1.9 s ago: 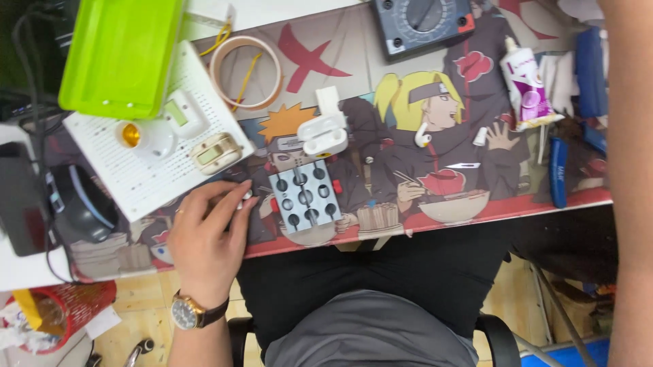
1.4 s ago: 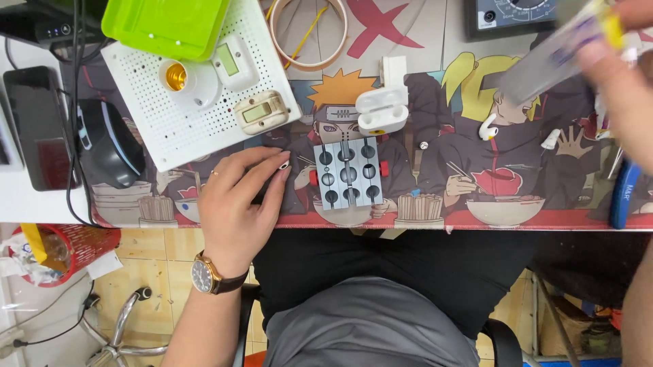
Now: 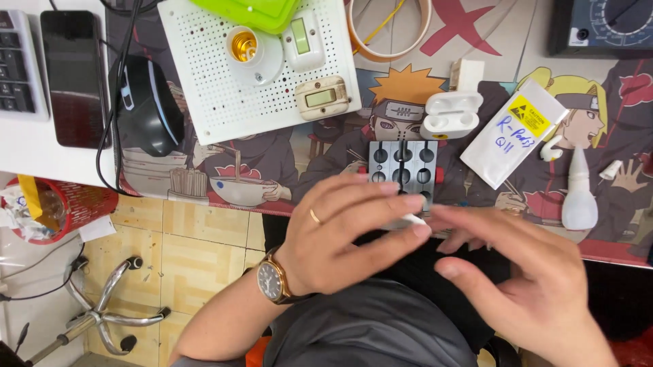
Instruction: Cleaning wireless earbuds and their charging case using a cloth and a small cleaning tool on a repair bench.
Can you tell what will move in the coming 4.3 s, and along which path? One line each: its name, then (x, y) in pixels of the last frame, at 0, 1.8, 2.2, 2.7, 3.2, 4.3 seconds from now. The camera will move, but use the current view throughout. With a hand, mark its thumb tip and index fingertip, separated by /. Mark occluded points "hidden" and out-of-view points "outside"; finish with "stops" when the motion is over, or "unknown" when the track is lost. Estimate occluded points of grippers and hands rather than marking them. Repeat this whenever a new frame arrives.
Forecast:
white earbud charging case: (451, 115) (616, 47) (569, 48) (563, 58) (560, 65) (549, 67)
white earbud with yellow sticker: (413, 219) outside (597, 107) (565, 101) (560, 105) (564, 92)
left hand: (422, 234)/(423, 227) (560, 86)/(573, 35) (536, 89)/(535, 52) (538, 96)/(530, 51) (537, 110)/(521, 62) (530, 105)/(509, 64)
right hand: (436, 256)/(438, 221) outside/(623, 175) (574, 115)/(627, 99) (546, 116)/(606, 93) (588, 114)/(594, 94) (576, 101)/(591, 70)

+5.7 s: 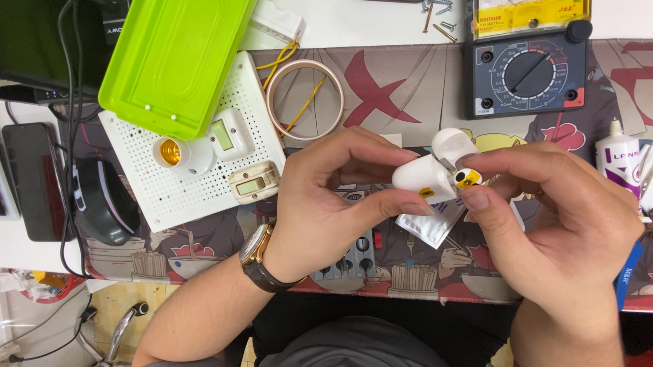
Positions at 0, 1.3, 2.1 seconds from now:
white earbud charging case: (430, 173) (430, 175) (251, 265)
white earbud with yellow sticker: (466, 178) (460, 184) (532, 310)
left hand: (424, 207)/(407, 163) (424, 208)/(408, 164) (243, 277)/(244, 240)
right hand: (472, 177)/(476, 166) (478, 182)/(475, 164) (542, 330)/(544, 299)

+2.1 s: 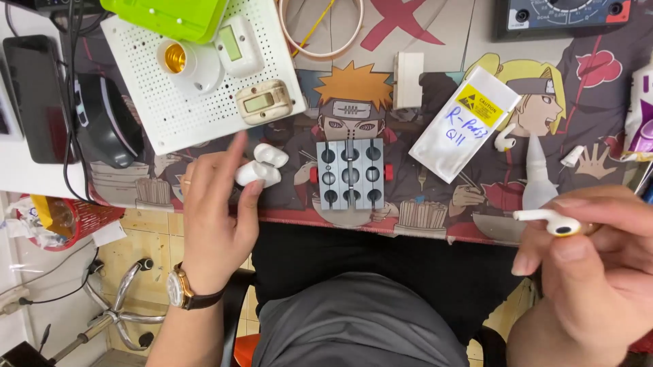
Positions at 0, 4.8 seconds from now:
white earbud charging case: (261, 168) (264, 150)
white earbud with yellow sticker: (553, 221) (421, 118)
left hand: (253, 179)/(255, 142) outside
right hand: (563, 239)/(567, 212) (482, 259)/(502, 233)

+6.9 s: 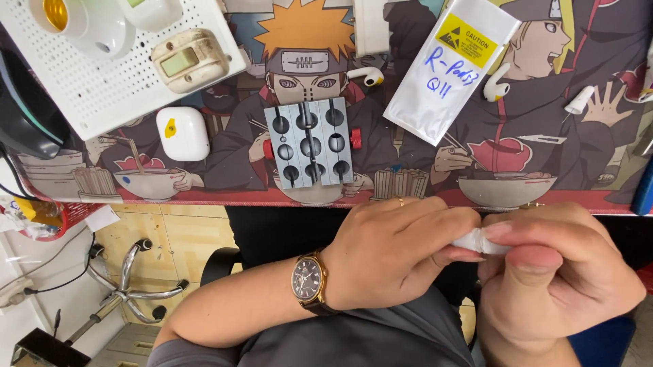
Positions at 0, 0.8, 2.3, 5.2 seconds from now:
small white glue bottle: (468, 242) (422, 186) (431, 183) hidden
white pointed bottle cap: (496, 245) (616, 224) (539, 217) hidden
left hand: (466, 251)/(477, 231) (364, 148)/(417, 109) (423, 190)/(428, 173) (384, 206)/(390, 183)
right hand: (534, 254)/(500, 228) (625, 215)/(603, 247) (516, 243)/(530, 220) unknown

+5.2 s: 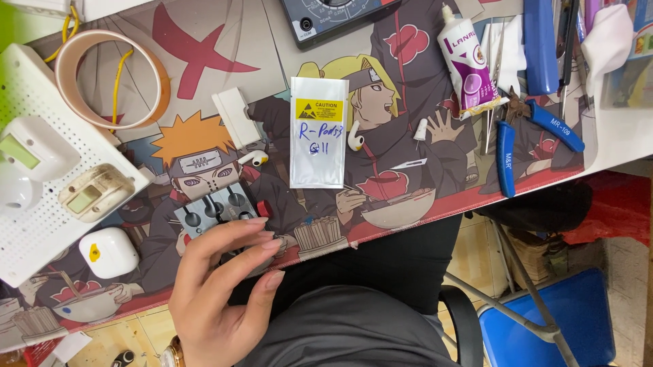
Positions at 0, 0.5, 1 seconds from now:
left hand: (271, 268)/(272, 246) (276, 274)/(277, 252) (294, 307)/(294, 277)

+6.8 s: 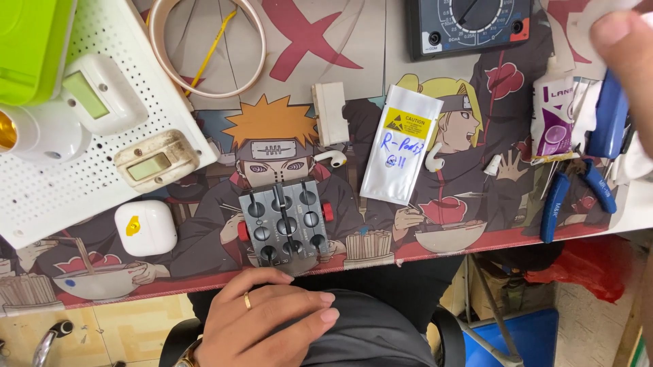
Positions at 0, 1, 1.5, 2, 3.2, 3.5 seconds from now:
white cleaning cloth: (597, 20) (633, 24) hidden hidden hidden hidden
left hand: (306, 313)/(334, 312) (316, 321)/(346, 318) (323, 313)/(343, 313) (315, 315)/(320, 310) (341, 345)/(349, 328) (312, 351)/(311, 326)
right hand: (581, 34)/(577, 79) (565, 3)/(624, 58) unknown

